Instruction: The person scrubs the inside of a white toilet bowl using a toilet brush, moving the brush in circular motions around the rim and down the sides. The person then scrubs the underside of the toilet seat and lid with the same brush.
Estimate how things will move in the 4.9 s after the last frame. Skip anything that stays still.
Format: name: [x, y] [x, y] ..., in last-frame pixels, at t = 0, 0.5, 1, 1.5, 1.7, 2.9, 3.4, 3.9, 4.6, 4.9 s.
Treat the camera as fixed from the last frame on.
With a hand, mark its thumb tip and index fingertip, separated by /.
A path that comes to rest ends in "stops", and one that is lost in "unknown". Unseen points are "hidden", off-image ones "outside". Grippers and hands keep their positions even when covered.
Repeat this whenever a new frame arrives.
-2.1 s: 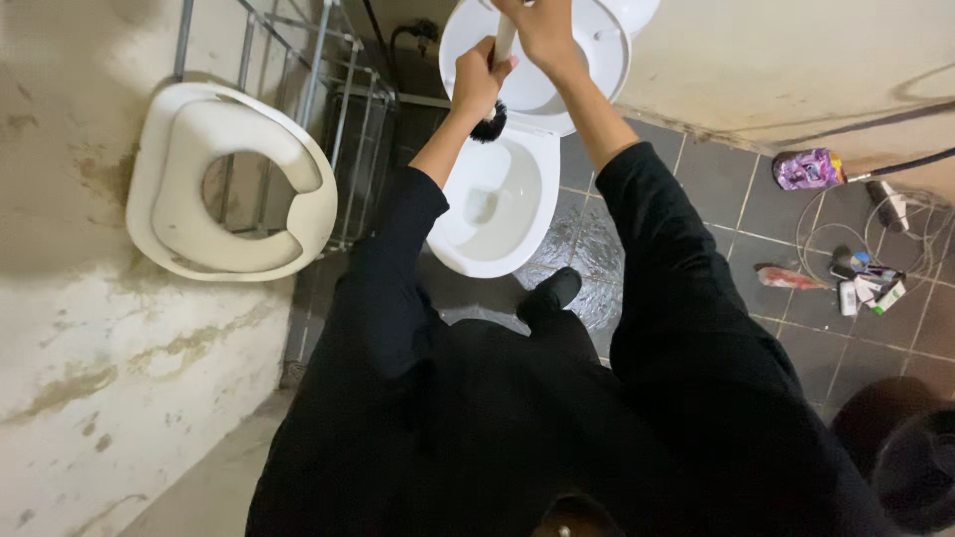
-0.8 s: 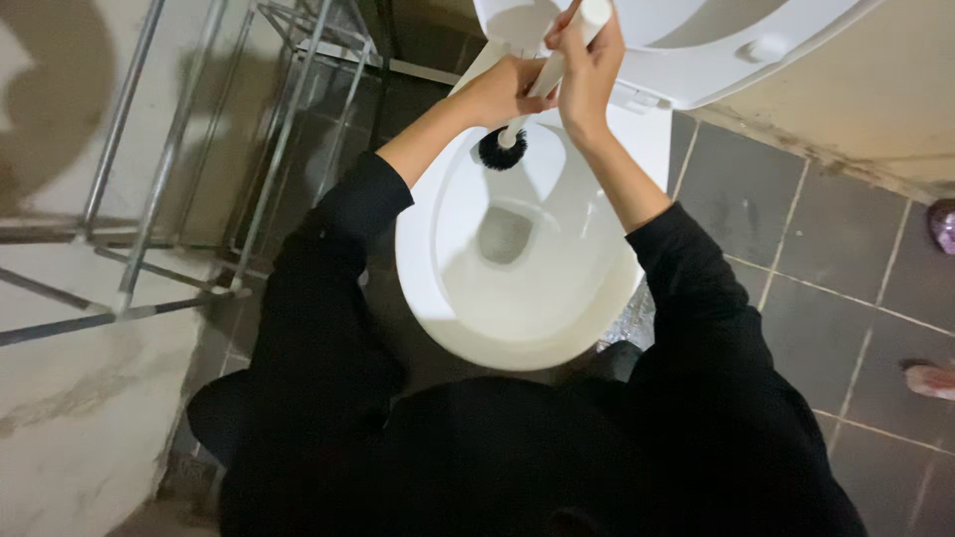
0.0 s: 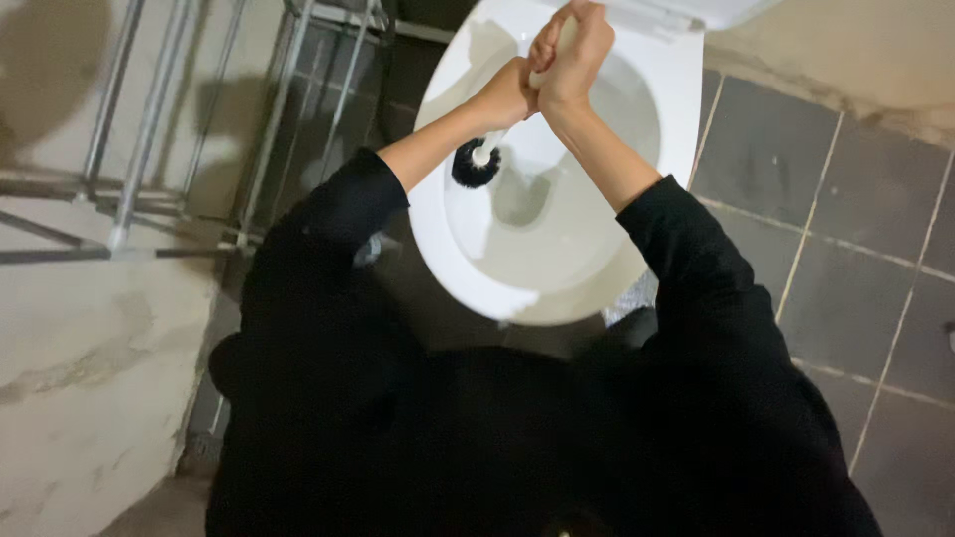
toilet brush with white handle and black bristles: [510, 113] [576, 90] [536, 125] [532, 174] [568, 164] [599, 152] [644, 130] [590, 158] [612, 154] [639, 125]
left hand: [544, 92]/[530, 100] [579, 86]/[570, 89] [566, 123]/[558, 118] [579, 151]/[573, 153] [591, 146]/[591, 144] [626, 152]/[618, 146] [646, 133]/[648, 125] [640, 138]/[626, 136] [659, 145]/[639, 141] [663, 108]/[663, 96]
right hand: outside/[563, 37] [613, 39]/[589, 73] [626, 53]/[591, 83] [611, 52]/[591, 88] [606, 82]/[595, 116] [657, 95]/[630, 127] [680, 84]/[661, 117] [654, 45]/[644, 76] [690, 29]/[687, 63] [643, 106]/[656, 109]

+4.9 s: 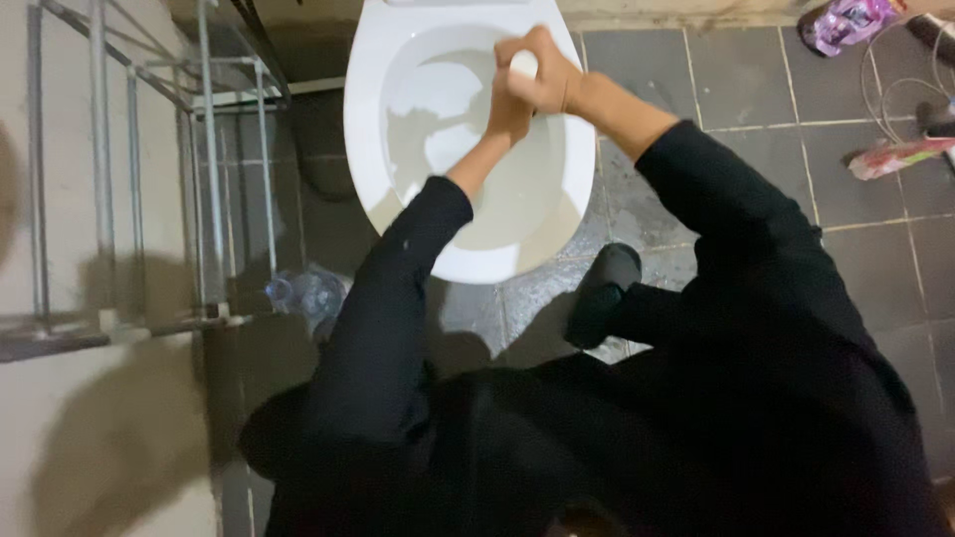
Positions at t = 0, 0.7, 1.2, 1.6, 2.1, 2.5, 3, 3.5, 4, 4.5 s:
toilet brush with white handle and black bristles: [515, 101] [531, 123] [559, 127] [557, 120] [533, 105] [531, 121] [463, 56] [434, 74] [493, 67] [429, 83]
left hand: [534, 79]/[530, 69] [548, 120]/[544, 110] [577, 119]/[574, 125] [571, 106]/[570, 107] [548, 90]/[544, 94] [548, 100]/[537, 108] [483, 53]/[466, 48] [459, 80]/[445, 79] [504, 56]/[503, 43] [451, 71]/[428, 20]
right hand: [503, 84]/[517, 82] [529, 85]/[536, 106] [562, 20]/[564, 49] [561, 32]/[564, 60] [503, 23]/[511, 51] [528, 7]/[533, 41] outside/[481, 28] [453, 3]/[456, 36] [468, 1]/[479, 34] outside/[429, 31]

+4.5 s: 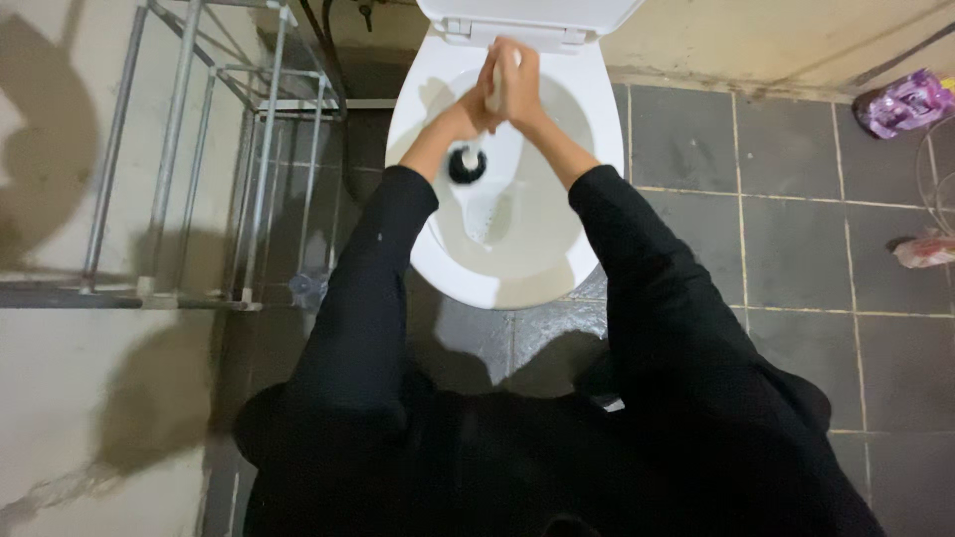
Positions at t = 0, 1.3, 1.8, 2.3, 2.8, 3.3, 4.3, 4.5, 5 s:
toilet brush with white handle and black bristles: [485, 119] [478, 94] [488, 103] [501, 115] [504, 166] [541, 115] [525, 155] [519, 155] [539, 147]
left hand: [505, 111]/[490, 65] [501, 94]/[492, 88] [499, 103]/[494, 94] [516, 118]/[503, 113] [530, 157]/[526, 155] [556, 104]/[547, 93] [553, 140]/[540, 142] [550, 146]/[539, 146] [559, 145]/[554, 145]
right hand: [497, 42]/[493, 75] [512, 18]/[497, 55] [512, 41]/[509, 68] [525, 60]/[517, 84] [523, 53]/[519, 87] [522, 72]/[527, 71] [548, 46]/[548, 62] [544, 51]/[547, 71] [545, 85]/[548, 104]

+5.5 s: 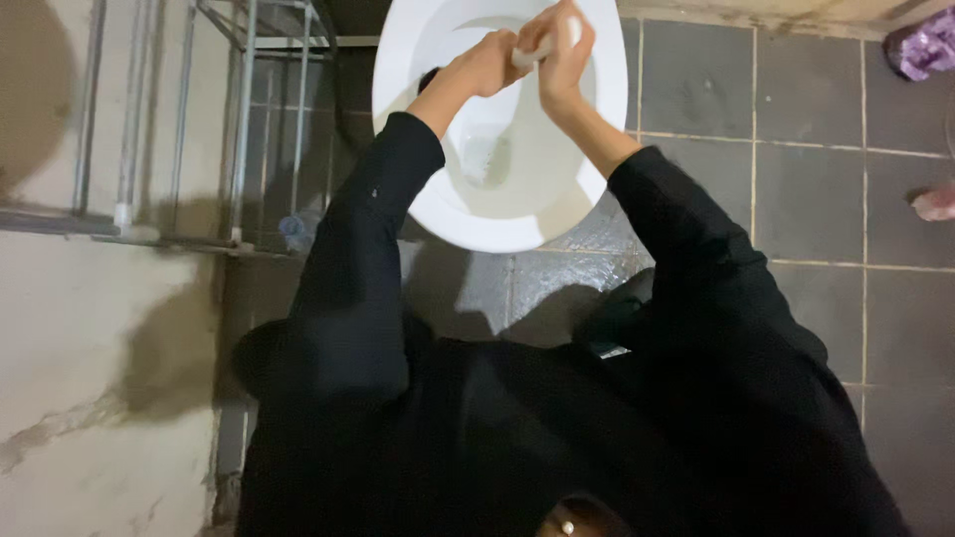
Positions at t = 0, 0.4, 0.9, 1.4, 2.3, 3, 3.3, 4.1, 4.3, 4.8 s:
toilet brush with white handle and black bristles: [500, 63] [494, 116] [516, 55] [455, 104] [455, 68] [556, 68] [506, 101] [570, 79] [549, 113] [552, 41]
left hand: [526, 76]/[513, 67] [532, 115]/[511, 113] [531, 68]/[521, 59] [489, 93]/[476, 91] [477, 50]/[469, 54] [579, 53]/[575, 55] [533, 95]/[523, 98] [592, 64]/[588, 75] [578, 96]/[570, 110] [571, 32]/[569, 30]
right hand: [548, 18]/[542, 43] [511, 7]/[514, 26] [546, 26]/[541, 49] outside/[484, 16] outside/[473, 4] [532, 2]/[544, 20] outside [571, 0]/[577, 27] outside/[568, 27] outside

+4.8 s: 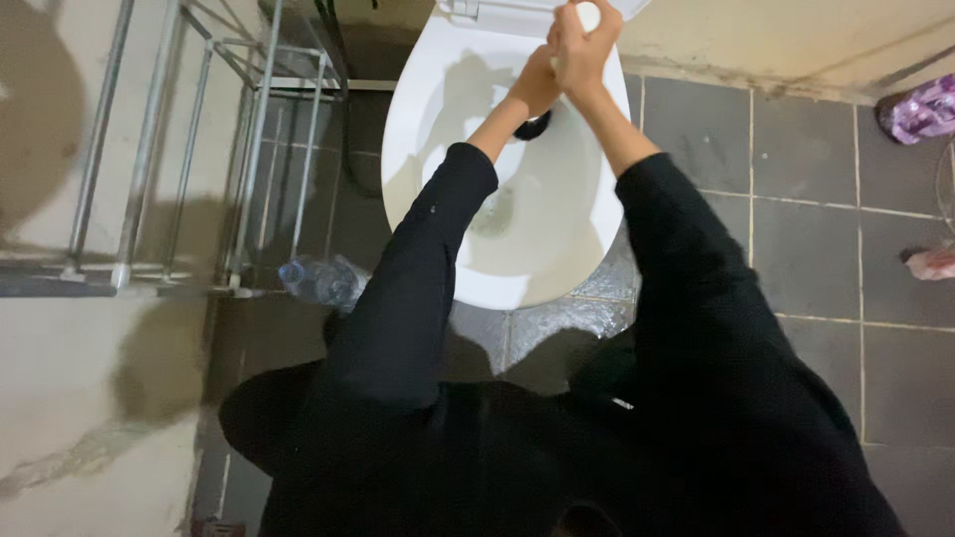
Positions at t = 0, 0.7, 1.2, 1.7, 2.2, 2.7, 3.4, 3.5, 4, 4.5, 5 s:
toilet brush with white handle and black bristles: [554, 75] [515, 98] [490, 62] [483, 86] [547, 121] [531, 154] [555, 140] [534, 136] [549, 122] [553, 140] [497, 90]
left hand: [570, 69]/[568, 68] [547, 75]/[541, 82] [519, 51]/[510, 54] [513, 77]/[500, 85] [565, 107]/[559, 110] [560, 150]/[548, 149] [572, 128]/[563, 135] [560, 137]/[549, 141] [570, 109]/[564, 101] [567, 125]/[565, 125] [515, 86]/[510, 82]
right hand: [565, 7]/[564, 21] [538, 15]/[536, 34] unknown

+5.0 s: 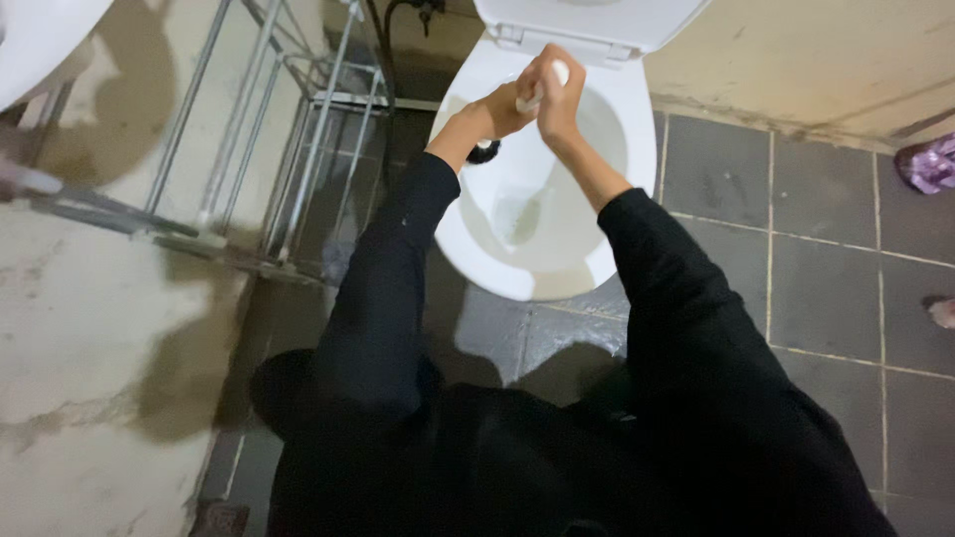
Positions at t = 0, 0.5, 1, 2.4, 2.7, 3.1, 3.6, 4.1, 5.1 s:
toilet brush with white handle and black bristles: [518, 112] [509, 152] [518, 166] [580, 147] [559, 160] [564, 133] [570, 149] [577, 156] [575, 117]
left hand: [534, 111]/[530, 108] [534, 147]/[521, 156] [542, 164]/[528, 175] [599, 136]/[591, 140] [575, 155]/[571, 155] [586, 135]/[583, 138] [591, 149]/[588, 146] [598, 148]/[589, 148] [586, 132]/[592, 125]
right hand: [539, 64]/[541, 83] [516, 47]/[522, 71] [515, 71]/[526, 91] [587, 76]/[588, 91] [574, 95]/[575, 112] [577, 105]/[584, 121] [583, 115]/[586, 126] [588, 80]/[591, 97] [600, 96]/[598, 109]

